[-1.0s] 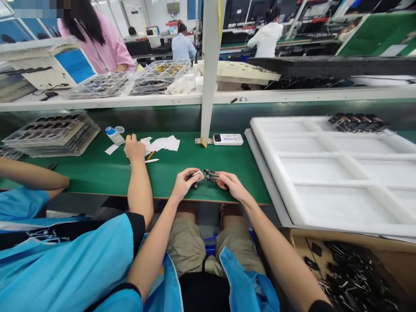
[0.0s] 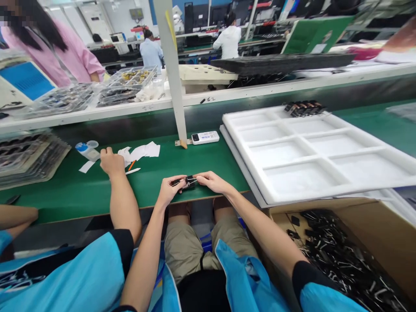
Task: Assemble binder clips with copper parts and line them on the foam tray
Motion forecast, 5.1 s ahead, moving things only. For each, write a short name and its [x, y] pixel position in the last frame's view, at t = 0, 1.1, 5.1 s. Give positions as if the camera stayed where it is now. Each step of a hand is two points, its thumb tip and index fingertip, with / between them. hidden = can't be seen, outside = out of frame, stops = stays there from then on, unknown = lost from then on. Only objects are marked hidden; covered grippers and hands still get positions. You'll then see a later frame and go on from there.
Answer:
black binder clip: [191, 182] [304, 106] hidden
left hand: [187, 180]/[188, 176] [181, 173]/[181, 171] [184, 179]/[186, 179]
right hand: [197, 177]/[194, 183] [299, 110]/[302, 112] unknown

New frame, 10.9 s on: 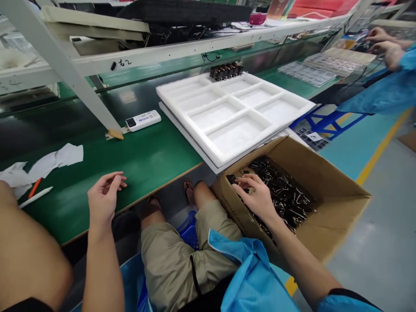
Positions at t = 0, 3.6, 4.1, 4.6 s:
black binder clip: [234, 180] hidden [238, 188] [233, 188]

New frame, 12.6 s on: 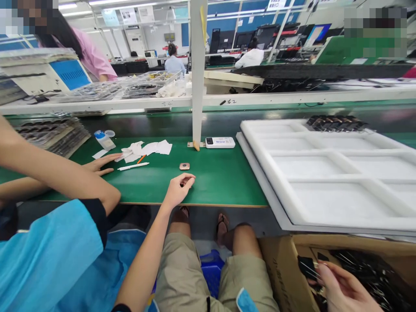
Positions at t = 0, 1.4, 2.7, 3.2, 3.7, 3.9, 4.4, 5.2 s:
black binder clip: [309, 270] [209, 176] [200, 174] [200, 174] [194, 174] [186, 175] [192, 179] [188, 179]
small square copper part: [185, 166] [196, 177] [189, 173] [192, 174] [188, 171] [185, 167] [196, 170] [196, 176]
left hand: [194, 179]/[195, 179] [196, 178]/[193, 173] [190, 171]/[188, 166] [195, 176]/[191, 171] [191, 171]/[185, 165] [190, 167]/[184, 162] [200, 174]/[194, 168] [200, 179]/[198, 173]
right hand: [313, 264]/[321, 265] [210, 165]/[215, 175] [206, 172]/[206, 179] [205, 173]/[206, 181] [203, 182]/[201, 182] [247, 275]/[236, 261] [325, 277]/[332, 287] [392, 298]/[377, 286]

